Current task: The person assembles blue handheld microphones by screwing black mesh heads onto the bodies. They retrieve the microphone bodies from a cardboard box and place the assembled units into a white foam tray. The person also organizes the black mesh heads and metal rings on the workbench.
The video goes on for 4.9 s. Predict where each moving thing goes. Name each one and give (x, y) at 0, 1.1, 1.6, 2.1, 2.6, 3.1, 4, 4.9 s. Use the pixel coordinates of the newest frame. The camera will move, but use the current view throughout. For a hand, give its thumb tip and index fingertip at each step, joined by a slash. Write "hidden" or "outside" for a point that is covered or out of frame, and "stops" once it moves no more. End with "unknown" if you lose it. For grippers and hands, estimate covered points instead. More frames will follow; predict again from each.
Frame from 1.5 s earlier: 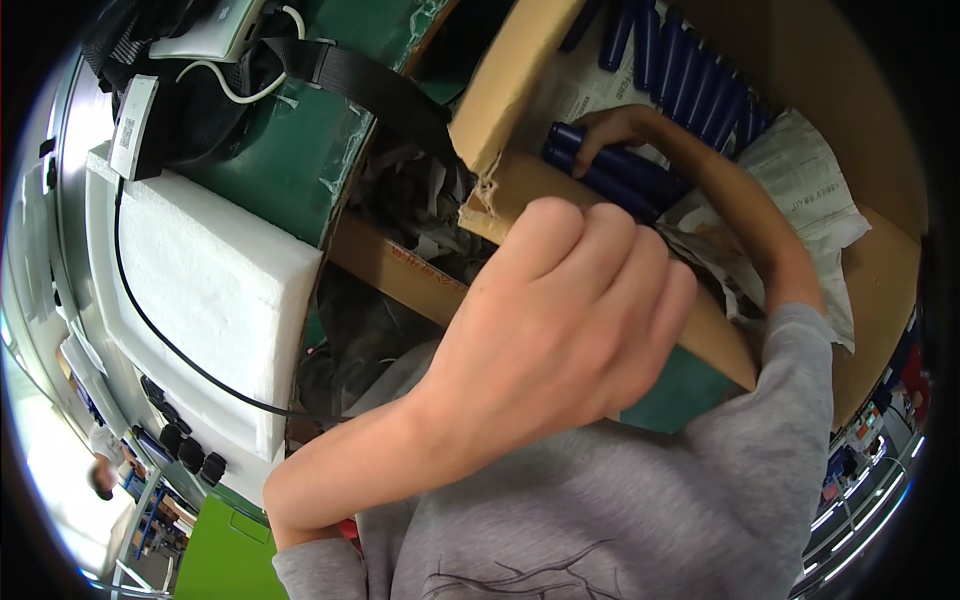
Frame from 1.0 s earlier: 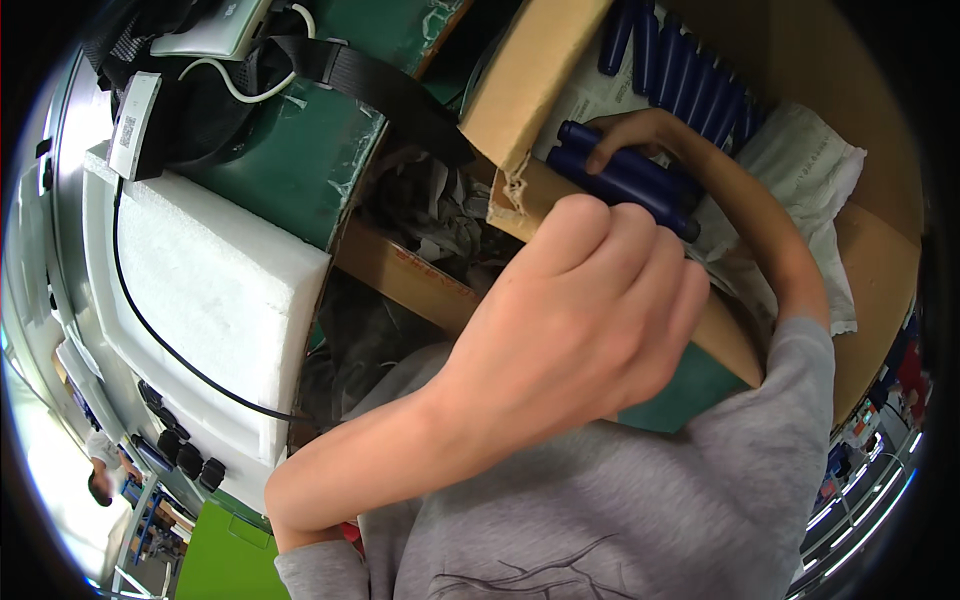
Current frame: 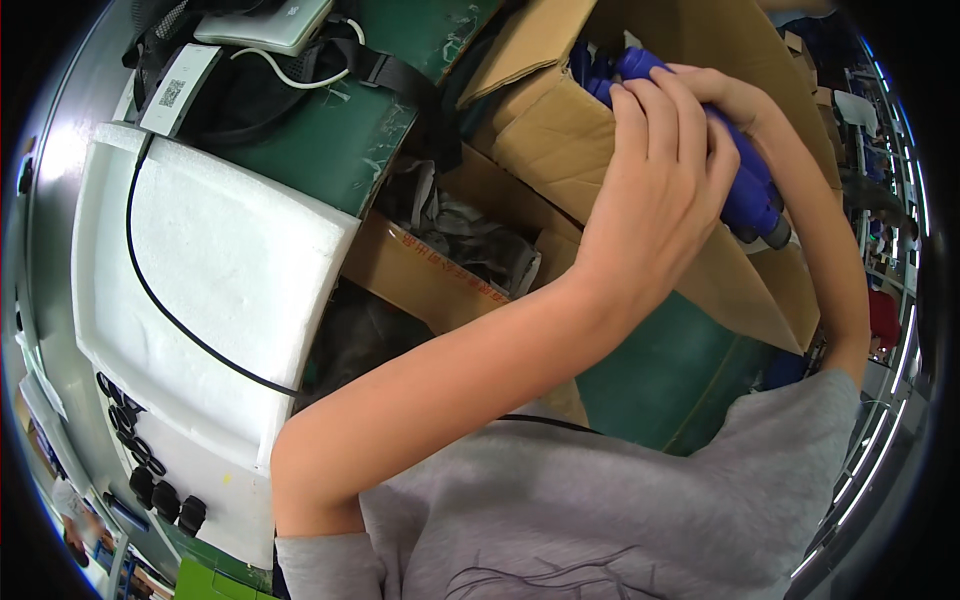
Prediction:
blue microphone body: hidden hidden (140, 402) (143, 415) (108, 352) (132, 392) (170, 417) (186, 435)
blue microphone body: hidden hidden hidden (155, 286) (150, 304) (137, 332) (189, 369) (196, 403)
blue microphone body: (735, 157) (615, 93) (187, 313) (205, 261) (168, 288) (148, 306) (181, 340) (178, 376)
blue microphone body: (735, 195) hidden hidden (222, 332) (207, 349) (163, 284) (185, 322) (186, 328)
black cable: (168, 318) (168, 318) (168, 318) (168, 318) (168, 318) (168, 318) (168, 318) (147, 323)
left hand: (670, 172)/(691, 115) (336, 133)/(76, 98) (171, 390)/(128, 429) (167, 396)/(152, 409) (132, 307)/(130, 322) (148, 346)/(121, 349) (121, 283)/(124, 281) (136, 299)/(119, 288)
right hand: (650, 74)/(634, 91) (385, 387)/(389, 301) (161, 439)/(184, 404) (153, 370)/(155, 351) (247, 397)/(210, 303) (214, 320)/(142, 246) (232, 353)/(181, 307) (204, 329)/(177, 281)

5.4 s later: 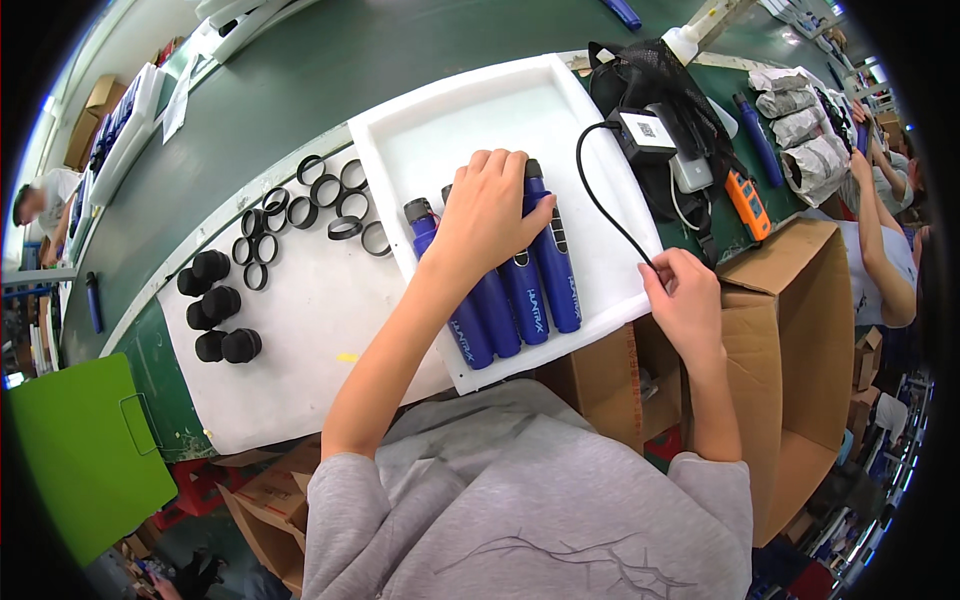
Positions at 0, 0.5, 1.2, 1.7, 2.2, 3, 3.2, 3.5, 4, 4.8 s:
newspaper sheet: hidden hidden (810, 316) (807, 304) (806, 321) (796, 296) stops
left hand: (546, 200)/(522, 160) (542, 196)/(517, 155) (723, 360)/(775, 321) (738, 344)/(765, 343) (735, 339)/(758, 348) (730, 343)/(756, 350) (732, 341)/(759, 347) (735, 345)/(761, 347) (735, 349)/(759, 352) (737, 357)/(758, 353)
right hand: (646, 270)/(657, 272) (717, 306)/(721, 304) (703, 329)/(703, 317) (700, 345)/(702, 337) (712, 367)/(719, 369) (684, 365)/(706, 349) (719, 311)/(736, 327) (729, 288)/(741, 319) (699, 288)/(736, 302) (709, 322)/(733, 318)

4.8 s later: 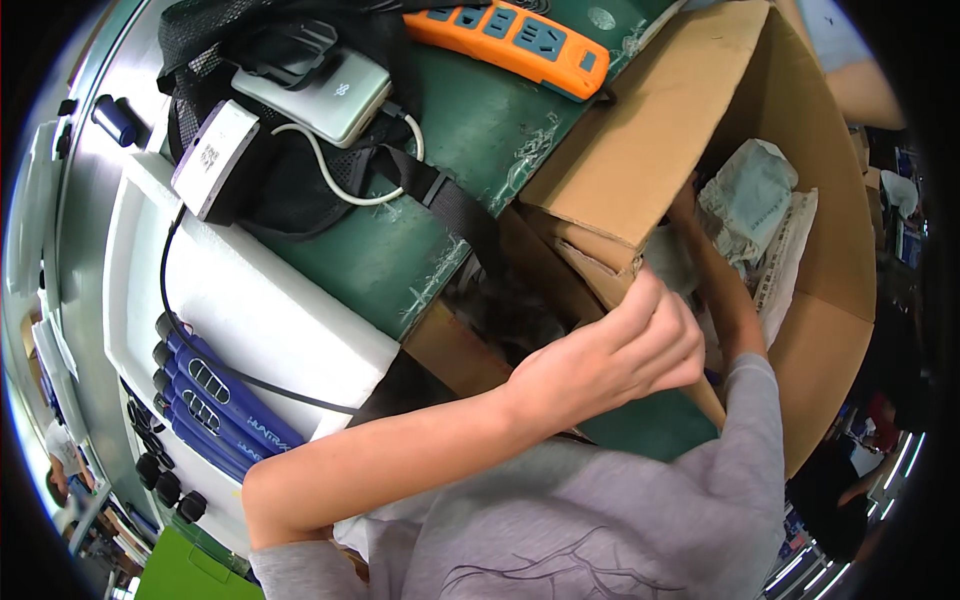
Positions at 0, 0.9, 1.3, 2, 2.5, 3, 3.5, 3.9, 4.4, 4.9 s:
blue microphone body: hidden hidden hidden hidden hidden hidden hidden (705, 126) (811, 82) hidden
blue microphone body: hidden hidden hidden hidden hidden hidden (696, 148) (744, 138) (856, 158) hidden
left hand: (635, 331)/(672, 322) (619, 340)/(657, 338) (604, 343)/(645, 345) (603, 337)/(649, 336) (624, 326)/(659, 314) (625, 339)/(660, 324) (640, 315)/(679, 296) (746, 264)/(703, 198) (784, 239)/(791, 141) unknown
right hand: (647, 187)/(678, 168) (620, 154)/(603, 150) (622, 134)/(615, 128) (642, 115)/(626, 104) (622, 144)/(610, 135) (636, 137)/(615, 130) (685, 136)/(653, 118) (734, 121)/(689, 112) (865, 144)/(810, 88) unknown

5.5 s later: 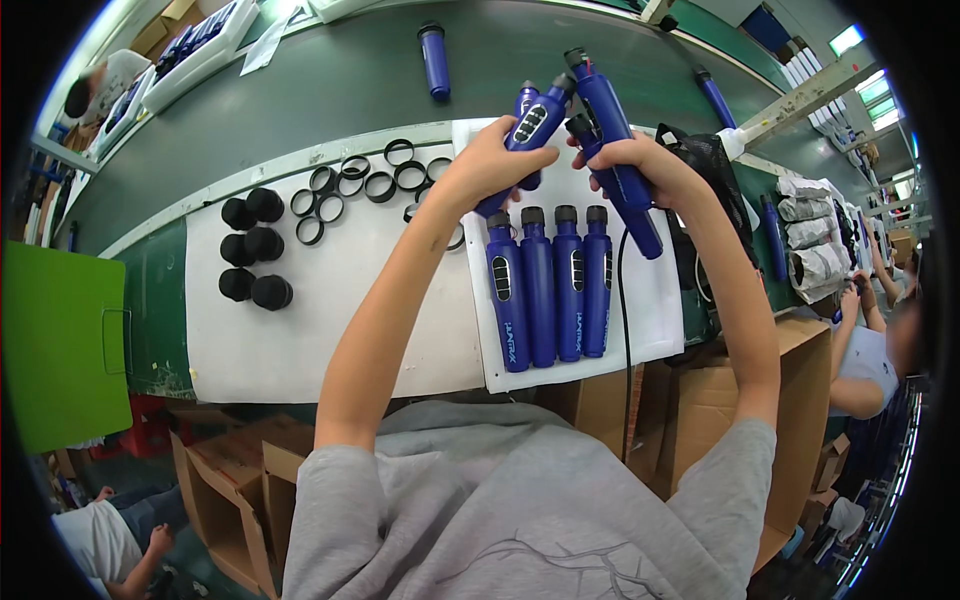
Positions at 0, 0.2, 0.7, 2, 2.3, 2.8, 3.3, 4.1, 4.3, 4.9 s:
blue microphone body: (526, 127) (536, 112) (552, 195) stops
blue microphone body: (525, 138) (531, 134) (545, 169) (561, 170) stops
blue microphone body: (607, 123) (602, 119) (605, 100) (551, 143) stops
blue microphone body: (621, 195) (630, 177) (624, 127) (669, 231) (652, 171) (647, 201) (631, 249) (628, 270) stops
left hand: (551, 170)/(529, 138) (512, 172)/(502, 137) (521, 198)/(527, 166) (538, 152)/(536, 129) (572, 174)/(559, 131) (608, 278)/(616, 234) (602, 308)/(626, 259) (587, 335)/(618, 311) (572, 330)/(606, 309) (557, 326)/(581, 304)
right hand: (596, 159)/(577, 145) (610, 174)/(595, 150) (627, 152)/(610, 111) (656, 232)/(667, 211) (643, 173)/(647, 160) (640, 225)/(656, 210) (627, 281)/(645, 241) (733, 400)/(735, 384) (697, 393)/(697, 377) (698, 394)/(713, 410)

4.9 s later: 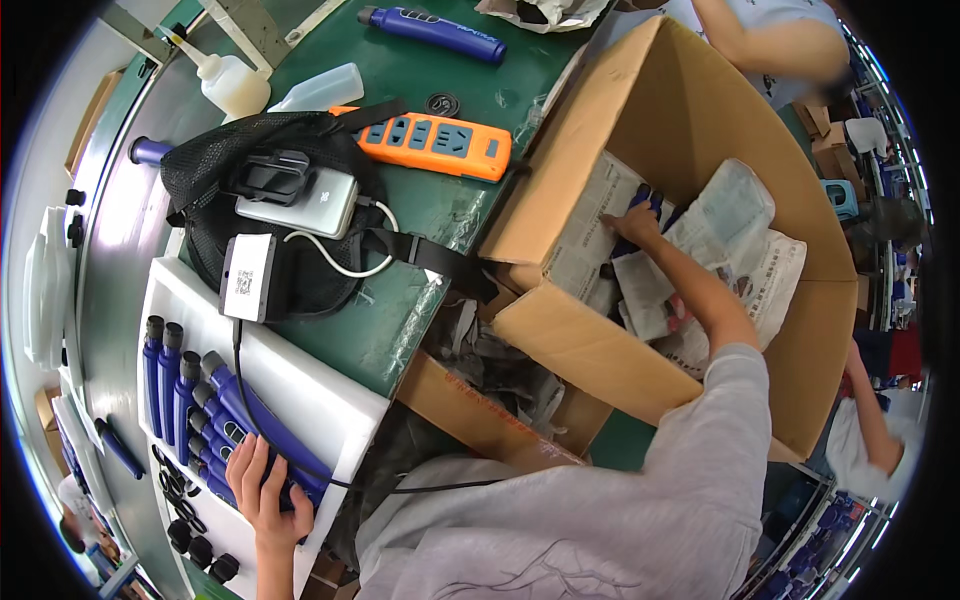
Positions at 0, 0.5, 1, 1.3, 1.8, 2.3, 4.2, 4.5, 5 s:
blue microphone body: hidden hidden hidden (676, 185) (304, 510) (264, 446) (246, 434) stops
blue microphone body: hidden hidden hidden (707, 180) (349, 489) (280, 412) (321, 356) (206, 499) (220, 567)
left hand: (289, 487)/(279, 457) (301, 474)/(292, 446) (335, 464)/(312, 434) (340, 460)/(315, 428) (344, 445)/(310, 418) (324, 438)/(289, 405) (309, 460)/(242, 426) (229, 552)/(207, 507) (213, 560)/(215, 551)
right hand: (608, 221)/(644, 213) (633, 224)/(650, 216) (615, 187)/(603, 148) (736, 230)/(707, 168) (350, 535)/(330, 448) (271, 441)/(283, 397) (324, 394)/(321, 344) (227, 527)/(188, 469) (284, 573)/(260, 555)

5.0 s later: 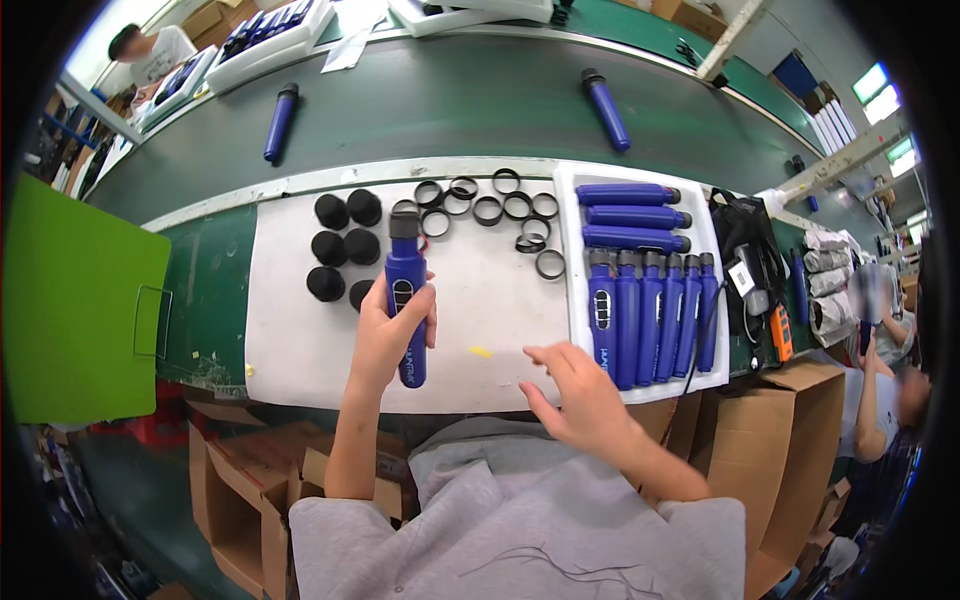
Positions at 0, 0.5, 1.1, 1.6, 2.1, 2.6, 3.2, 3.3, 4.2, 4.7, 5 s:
blue microphone body: (406, 297) (414, 317) (446, 318) (450, 331) (447, 325) (456, 331) (458, 345) (474, 358) (360, 340) (313, 183) (422, 136)
black ring: (550, 264) (550, 264) (550, 264) (550, 264) (545, 259) (541, 254) (525, 289) (517, 320) (363, 322) (334, 148) (470, 112)
black mesh microphone head: (362, 246) (362, 246) (362, 246) (362, 246) (362, 246) (362, 246) (362, 246) (362, 246) (359, 241) (430, 72) (510, 75)
left hand: (435, 287)/(432, 284) (440, 324)/(420, 331) (465, 319)/(435, 316) (470, 333)/(444, 326) (466, 329)/(439, 323) (475, 336)/(450, 323) (481, 349)/(456, 333) (497, 366)/(469, 346) (379, 348)/(363, 322) (350, 188)/(336, 166) (478, 154)/(440, 106)
right hand: (525, 393)/(528, 357) (491, 387)/(486, 382) (493, 372)/(487, 365) (492, 375)/(488, 364) (509, 282)/(508, 237) (537, 251)/(533, 238) (512, 317)/(509, 275) (506, 348)/(499, 298) (374, 300)/(357, 263) (432, 32)/(415, 28) (522, 47)/(508, 15)

